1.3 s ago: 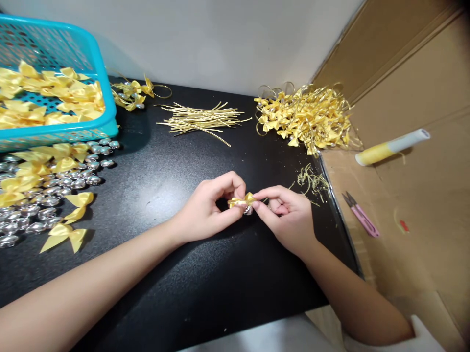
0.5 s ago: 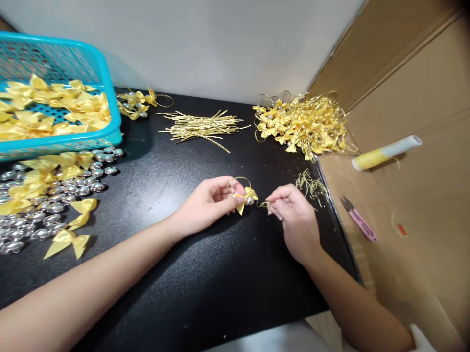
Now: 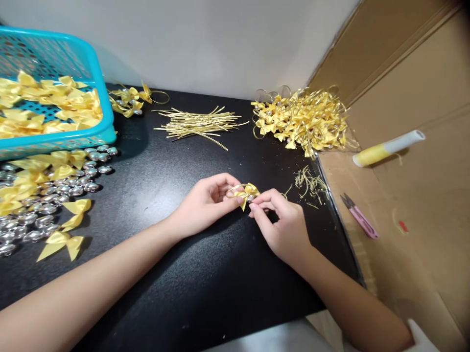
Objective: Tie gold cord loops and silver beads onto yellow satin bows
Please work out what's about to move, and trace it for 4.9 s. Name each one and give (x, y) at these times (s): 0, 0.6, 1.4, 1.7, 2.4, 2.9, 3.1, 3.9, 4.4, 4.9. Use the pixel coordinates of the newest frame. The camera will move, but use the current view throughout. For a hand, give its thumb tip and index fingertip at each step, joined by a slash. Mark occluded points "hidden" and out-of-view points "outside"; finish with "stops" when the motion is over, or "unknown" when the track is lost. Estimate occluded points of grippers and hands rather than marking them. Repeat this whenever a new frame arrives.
thin gold thread: (286, 192) (288, 192) (288, 192) (287, 191) (288, 191) (288, 191) (288, 190) (288, 192) (289, 191) (270, 188)
left hand: (248, 201)/(241, 195) (247, 195)/(239, 194) (246, 195)/(239, 193) (246, 194)/(239, 192) (249, 197)/(239, 194) (247, 197)/(241, 197) (243, 197)/(238, 198) (245, 197)/(233, 203) (242, 191)/(237, 200) (246, 189)/(242, 198)

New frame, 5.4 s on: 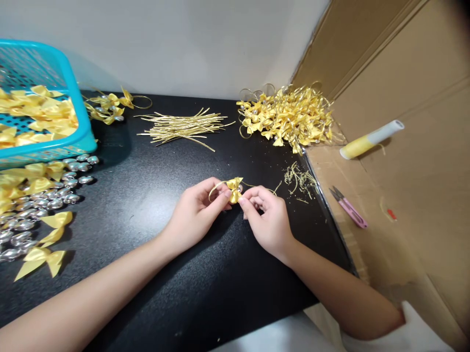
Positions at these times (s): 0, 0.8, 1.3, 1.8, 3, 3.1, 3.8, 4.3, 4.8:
thin gold thread: (257, 187) (259, 188) (269, 189) stops
left hand: (234, 191)/(230, 202) (236, 193)/(228, 206) (227, 196)/(233, 194) (231, 194)/(226, 197) (231, 195)/(228, 198) (232, 195)/(228, 200) (233, 194)/(230, 202) (229, 192)/(228, 192) (231, 191)/(228, 194)

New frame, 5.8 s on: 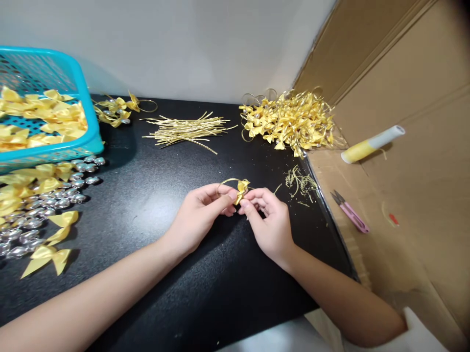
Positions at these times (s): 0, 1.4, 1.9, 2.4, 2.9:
yellow satin bow with gold loop and silver bead: (242, 190) (239, 194) (239, 201) (236, 194) (228, 184)
thin gold thread: (278, 189) hidden (247, 189) (249, 192) (282, 188)
left hand: (239, 193)/(239, 198) (238, 200)/(237, 198) (242, 205)/(229, 196) (234, 199)/(224, 190) (230, 189)/(217, 184)
right hand: (242, 201)/(243, 202) (249, 199)/(244, 203) (243, 200)/(237, 204) (247, 209)/(241, 212) (373, 182)/(364, 189)

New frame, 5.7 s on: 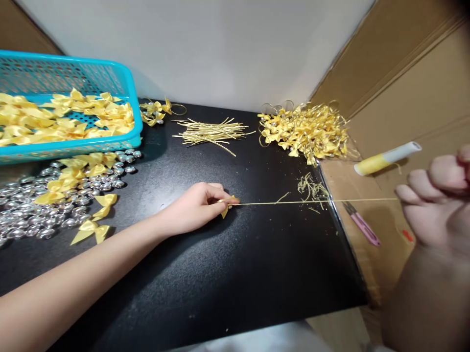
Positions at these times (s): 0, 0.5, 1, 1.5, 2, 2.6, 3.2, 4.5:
yellow satin bow with gold loop and silver bead: (228, 203) (228, 202) (226, 201) (220, 187) (217, 175) (230, 187) hidden (239, 195)
thin gold thread: hidden hidden (315, 198) (307, 182) (290, 178) (276, 165) (241, 177) (237, 179)
left hand: (232, 204)/(241, 208) (227, 205)/(238, 207) (232, 199)/(236, 205) (224, 188)/(226, 191) (217, 173)/(207, 169) (226, 159)/(218, 182) (243, 177)/(253, 183) (235, 175)/(230, 195)

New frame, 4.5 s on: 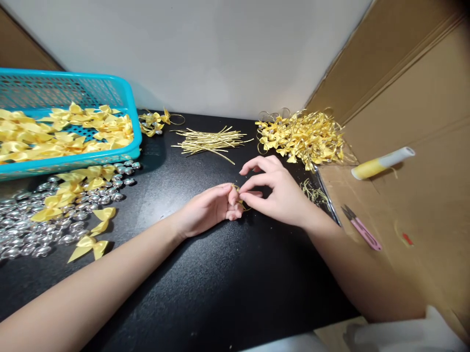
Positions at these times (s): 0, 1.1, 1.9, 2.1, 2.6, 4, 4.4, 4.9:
thin gold thread: (237, 189) (239, 184) (248, 185) (248, 188) (245, 190) (260, 176) (239, 190) (243, 188)
left hand: (235, 185)/(230, 206) (235, 185)/(235, 198) (231, 188)/(232, 184) (238, 190)/(239, 177) (250, 191)/(245, 194) (239, 193)/(237, 181) (239, 195)/(236, 185) (239, 198)/(236, 188)
right hand: (242, 195)/(240, 200) (248, 190)/(252, 195) (262, 185)/(271, 194) (254, 185)/(264, 196) (240, 185)/(249, 195) (282, 162)/(285, 168) (239, 193)/(233, 189) (249, 183)/(247, 187)

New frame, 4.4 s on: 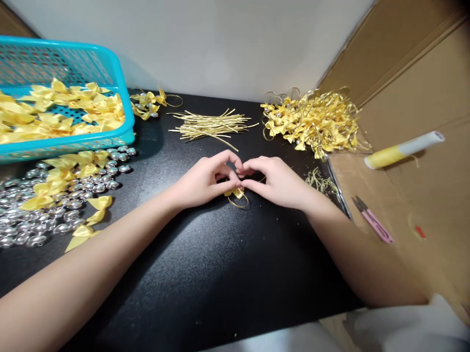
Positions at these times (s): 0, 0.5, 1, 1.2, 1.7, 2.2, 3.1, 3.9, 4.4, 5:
thin gold thread: (243, 179) (247, 177) (251, 173) (251, 173) (249, 169) (247, 167) (244, 166) (235, 176) (239, 175) (239, 175)
left hand: (243, 184)/(239, 173) (243, 187)/(240, 176) (243, 189)/(239, 179) (239, 179)/(241, 177) (249, 190)/(249, 187) (236, 189)/(234, 189) (235, 190)/(230, 184) (236, 188)/(224, 182) (238, 189)/(231, 178) (239, 190)/(236, 187)
right hand: (243, 182)/(237, 178) (254, 171)/(252, 175) (263, 163)/(260, 166) (261, 166)/(258, 169) (256, 163)/(255, 167) (261, 160)/(259, 164) (259, 166)/(255, 167) (239, 186)/(242, 194) stops

